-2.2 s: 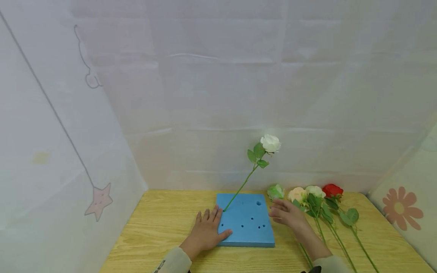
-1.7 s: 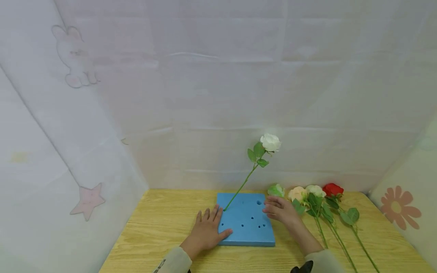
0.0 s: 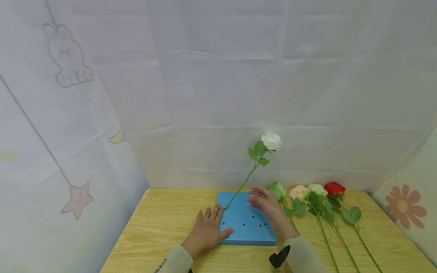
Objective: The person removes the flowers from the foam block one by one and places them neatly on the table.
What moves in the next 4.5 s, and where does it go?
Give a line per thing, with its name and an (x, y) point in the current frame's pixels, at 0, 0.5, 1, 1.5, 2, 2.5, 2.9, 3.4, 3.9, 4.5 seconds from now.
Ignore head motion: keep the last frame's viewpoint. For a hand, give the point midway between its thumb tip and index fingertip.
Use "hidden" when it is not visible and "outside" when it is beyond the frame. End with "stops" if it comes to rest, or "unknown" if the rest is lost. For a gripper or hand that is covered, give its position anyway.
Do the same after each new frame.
right hand: (245, 191) (241, 189) (238, 185) (237, 183) (234, 183) (233, 183) (233, 182) (233, 181) (235, 182) (239, 186)

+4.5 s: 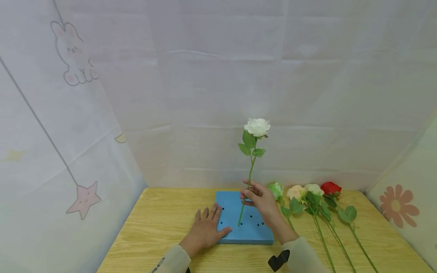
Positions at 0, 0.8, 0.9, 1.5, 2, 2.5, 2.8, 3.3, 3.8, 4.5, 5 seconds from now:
white rose with long green stem: (253, 163) (260, 169) (262, 170) (278, 178) (289, 182) (303, 184) (308, 188) (321, 191) (331, 194) (347, 201) (359, 204)
right hand: (238, 186) (249, 195) (250, 195) (267, 203) (282, 207) (297, 209) (304, 212) (318, 218) (328, 222) (348, 228) (355, 229)

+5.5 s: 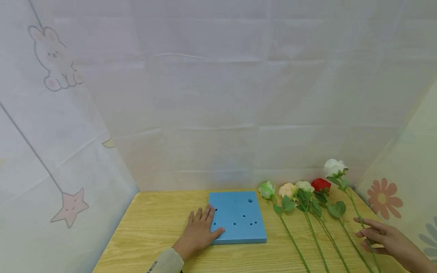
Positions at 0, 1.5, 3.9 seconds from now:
white rose with long green stem: (353, 202) (361, 208) hidden
right hand: (352, 223) (362, 230) unknown

